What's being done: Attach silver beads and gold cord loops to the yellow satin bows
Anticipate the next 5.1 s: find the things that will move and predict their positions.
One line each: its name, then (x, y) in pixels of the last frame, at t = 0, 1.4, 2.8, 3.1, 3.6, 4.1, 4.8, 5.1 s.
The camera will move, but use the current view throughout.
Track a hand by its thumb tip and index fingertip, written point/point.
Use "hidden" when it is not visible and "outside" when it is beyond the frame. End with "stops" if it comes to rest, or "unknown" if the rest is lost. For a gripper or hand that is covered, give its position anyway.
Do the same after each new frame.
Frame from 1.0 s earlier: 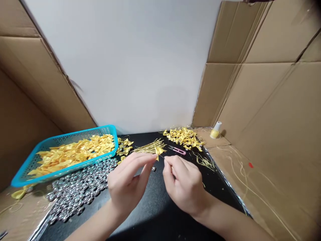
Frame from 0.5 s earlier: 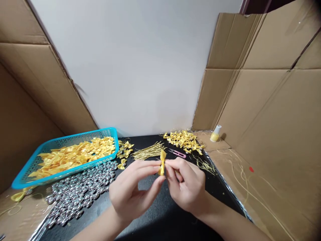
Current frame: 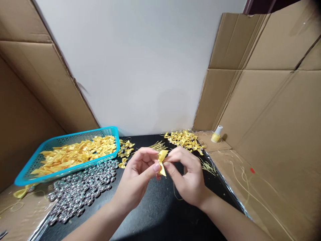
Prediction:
yellow satin bow: (161, 163) (156, 155) (156, 159) (156, 160) (156, 160) (157, 164) (155, 160) (156, 161)
gold cord with needle: (175, 189) (181, 194) (165, 161) (165, 161) (165, 162) (165, 164) stops
left hand: (162, 164)/(158, 155) (153, 160)/(157, 146) (156, 163)/(156, 147) (156, 164)/(155, 148) (155, 163)/(155, 149) (158, 166)/(156, 152) (155, 164)/(154, 151) (155, 165)/(154, 150)
right hand: (166, 164)/(164, 169) (169, 162)/(169, 168) (171, 165)/(169, 172) (171, 165)/(170, 173) (171, 166)/(169, 174) (171, 166)/(167, 173) stops

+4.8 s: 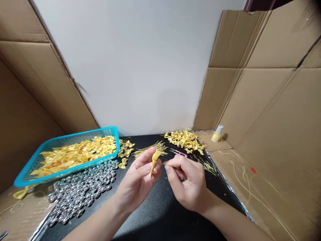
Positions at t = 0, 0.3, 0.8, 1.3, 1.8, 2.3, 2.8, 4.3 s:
yellow satin bow: (155, 161) (155, 161) (156, 163) (156, 168) (155, 167) (160, 167) (161, 160) (161, 164)
gold cord with needle: (163, 165) (163, 165) (163, 165) (163, 166) (178, 194) (179, 195) (175, 199) (192, 144)
left hand: (154, 165)/(154, 151) (154, 166)/(154, 151) (155, 167)/(153, 152) (156, 170)/(154, 155) (156, 170)/(154, 155) (160, 170)/(158, 155) (160, 164)/(163, 155) (161, 165)/(164, 159)
right hand: (170, 167)/(166, 174) (170, 167)/(165, 174) (169, 168)/(165, 175) (167, 167)/(167, 174) (164, 164)/(164, 168) (162, 166)/(164, 171) (172, 159)/(171, 153) (223, 127)/(226, 121)

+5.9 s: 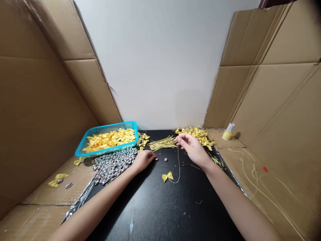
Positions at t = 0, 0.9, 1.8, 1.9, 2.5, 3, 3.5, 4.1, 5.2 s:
yellow satin bow: (168, 177) (168, 177) (168, 177) (168, 177) (168, 177) (168, 177) (168, 162) (175, 169) (178, 174)
silver bead: (166, 159) (167, 158) (175, 130) (175, 130) (176, 134) (167, 121) (167, 170) (174, 170) (169, 153)
gold cord with needle: (179, 165) (184, 166) (184, 164) (184, 164) (181, 164) (169, 149) (167, 133) (178, 145) (190, 152)
right hand: (177, 138)/(176, 141) (183, 140)/(181, 142) (178, 141)/(176, 145) (178, 140)/(176, 144) (173, 140)/(173, 143) (172, 142)/(172, 139) (175, 119)/(173, 116) (174, 119)/(173, 119) (205, 129)/(207, 130)

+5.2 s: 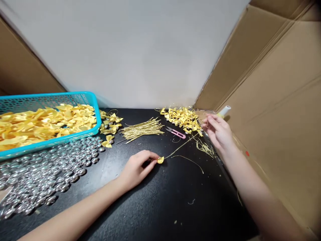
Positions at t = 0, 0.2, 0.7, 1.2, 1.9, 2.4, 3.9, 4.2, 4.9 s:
yellow satin bow: (160, 160) (157, 154) (157, 154) (159, 163) (159, 165) (158, 165) (158, 164) (161, 167) (160, 168)
gold cord with needle: (183, 145) (184, 148) (162, 159) (162, 160) (160, 161) stops
left hand: (156, 162)/(159, 161) (155, 152)/(154, 152) (154, 149)/(156, 147) (155, 159)/(156, 149) (157, 160)/(153, 161) (157, 161)/(153, 161) (155, 161)/(152, 163) (155, 165)/(154, 168) (157, 164)/(158, 163)
right hand: (206, 115)/(207, 115) (211, 122)/(210, 121) (164, 155)/(162, 158) (166, 158)/(161, 158) (163, 166)/(168, 161) (163, 167)/(167, 163) (162, 166)/(167, 165) stops

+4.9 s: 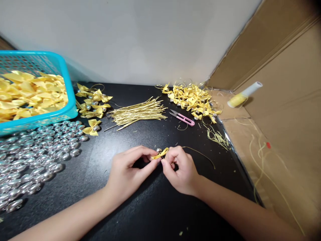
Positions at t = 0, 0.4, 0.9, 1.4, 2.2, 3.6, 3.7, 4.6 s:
right hand: (165, 161)/(170, 165) (166, 164)/(174, 164) (166, 164)/(173, 164) (166, 163)/(173, 164) (166, 163)/(173, 164) (166, 162)/(171, 169) (166, 163)/(171, 169) (164, 157)/(161, 159)

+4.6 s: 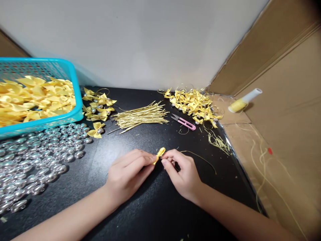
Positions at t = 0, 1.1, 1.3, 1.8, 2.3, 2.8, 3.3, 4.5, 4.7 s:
gold cord with needle: (161, 159) hidden hidden (161, 159) (163, 162) (170, 161) (170, 157) (167, 162) (166, 162)
left hand: (154, 163)/(157, 166) (155, 168)/(159, 172) (156, 168)/(159, 172) (156, 158)/(153, 161) (157, 161)/(156, 164) (160, 161)/(158, 160) (160, 159)/(158, 160) (161, 163)/(159, 167) (160, 164)/(159, 167)
right hand: (165, 161)/(163, 163) (164, 165)/(161, 170) (163, 165)/(162, 169) (162, 167)/(159, 166) (167, 166)/(169, 176) (177, 164)/(179, 175) (175, 160)/(183, 173) (171, 163)/(174, 177) (170, 164)/(172, 178)

